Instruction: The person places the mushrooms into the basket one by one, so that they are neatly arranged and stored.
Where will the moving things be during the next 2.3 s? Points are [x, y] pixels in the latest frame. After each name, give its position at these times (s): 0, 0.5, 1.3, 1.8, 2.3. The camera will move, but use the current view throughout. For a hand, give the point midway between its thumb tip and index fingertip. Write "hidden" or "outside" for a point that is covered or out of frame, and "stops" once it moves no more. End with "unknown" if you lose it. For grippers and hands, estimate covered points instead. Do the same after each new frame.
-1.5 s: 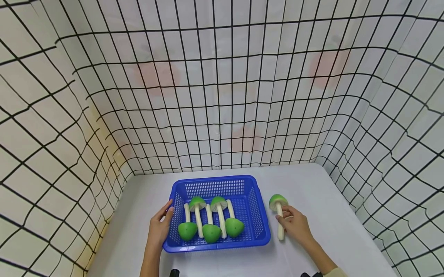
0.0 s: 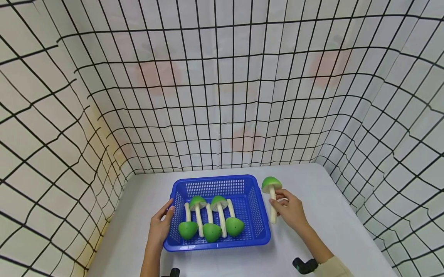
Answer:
green-capped toy mushroom with white stem: [273, 195] [262, 193] [247, 199] [242, 201] [240, 205]
right hand: [274, 196] [264, 194] [247, 200] [243, 204] [241, 207]

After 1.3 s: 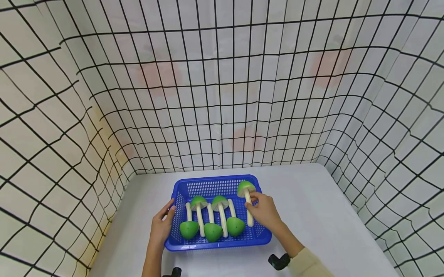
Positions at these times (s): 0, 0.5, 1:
green-capped toy mushroom with white stem: [248, 199] [243, 201] [241, 205]
right hand: [248, 200] [244, 204] [242, 207]

